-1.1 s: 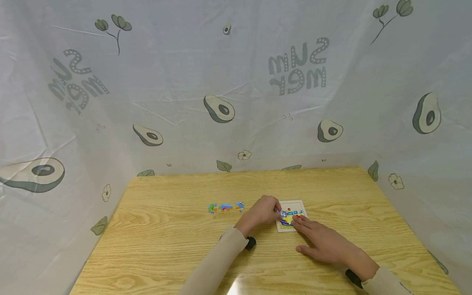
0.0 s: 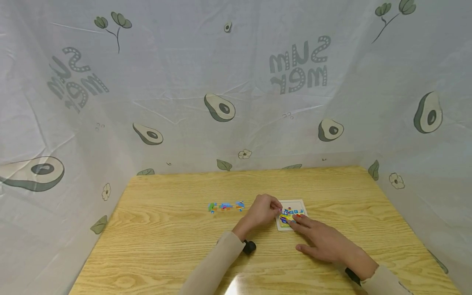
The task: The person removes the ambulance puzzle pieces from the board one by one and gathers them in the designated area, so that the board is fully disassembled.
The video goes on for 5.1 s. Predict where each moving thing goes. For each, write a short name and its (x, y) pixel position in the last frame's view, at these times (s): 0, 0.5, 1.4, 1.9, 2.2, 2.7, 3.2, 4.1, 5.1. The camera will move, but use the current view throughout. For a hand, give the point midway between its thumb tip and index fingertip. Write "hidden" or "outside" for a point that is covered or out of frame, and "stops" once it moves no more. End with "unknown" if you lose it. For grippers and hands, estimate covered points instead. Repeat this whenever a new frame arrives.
blue, white and yellow puzzle piece: (285, 212) (285, 213) (271, 197) (245, 200) (227, 206) (212, 219) (213, 221) (214, 219) hidden
left hand: (285, 210) (285, 211) (272, 194) (246, 197) (229, 204) (213, 216) (214, 218) (216, 221) (257, 206)

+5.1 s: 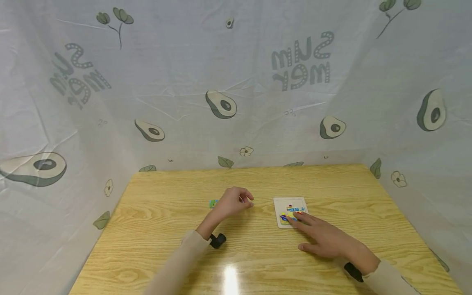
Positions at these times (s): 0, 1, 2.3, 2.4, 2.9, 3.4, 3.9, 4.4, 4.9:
yellow puzzle piece with blue window: (291, 211) (291, 211) (293, 210) (293, 210) (292, 210) (292, 211) (292, 209) (284, 201) (263, 202)
left hand: (258, 203) (294, 207) (295, 208) (295, 208) (295, 208) (295, 208) (295, 206) (285, 199) (265, 199)

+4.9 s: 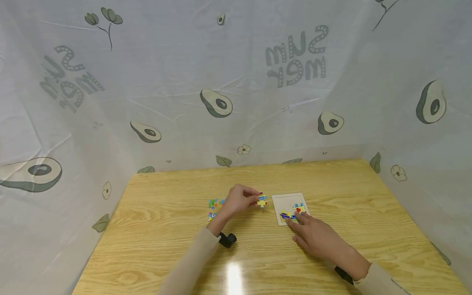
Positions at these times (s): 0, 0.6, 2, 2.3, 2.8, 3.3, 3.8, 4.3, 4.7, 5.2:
yellow puzzle piece with blue window: (262, 201) (236, 206) (227, 216) stops
left hand: (264, 197) (239, 203) (230, 211) (230, 213) (230, 212) (234, 197) (260, 188) (290, 199) (304, 205) (301, 206)

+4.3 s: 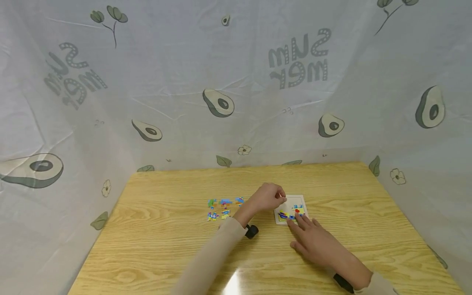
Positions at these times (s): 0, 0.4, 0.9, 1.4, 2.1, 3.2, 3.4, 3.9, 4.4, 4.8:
puzzle piece with red cross: (299, 209) (299, 209) (299, 209) (300, 209) (300, 207) (280, 195) (272, 195) (248, 203) (242, 213) (240, 212)
left hand: (290, 200) (303, 207) (300, 207) (301, 208) (301, 202) (283, 192) (273, 193) (250, 201) (243, 210) (242, 210)

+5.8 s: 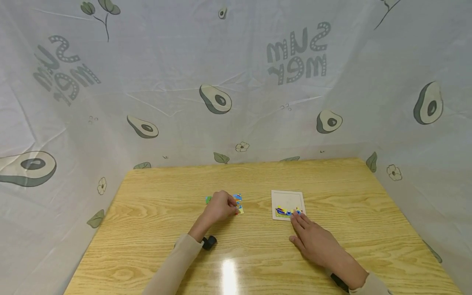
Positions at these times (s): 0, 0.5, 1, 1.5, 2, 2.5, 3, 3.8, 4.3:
left hand: (242, 211) (243, 211) (243, 200) (267, 190) (283, 206) (286, 211) (286, 211) (284, 209) (284, 207)

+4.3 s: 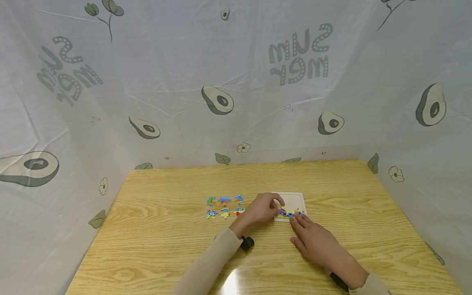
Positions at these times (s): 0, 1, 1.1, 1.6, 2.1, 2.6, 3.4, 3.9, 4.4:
yellow puzzle piece with dark blue stripe: (282, 212) (274, 206) (270, 205) (247, 210) (224, 222) (213, 228) stops
left hand: (286, 208) (277, 203) (272, 203) (250, 210) (226, 219) (214, 226) stops

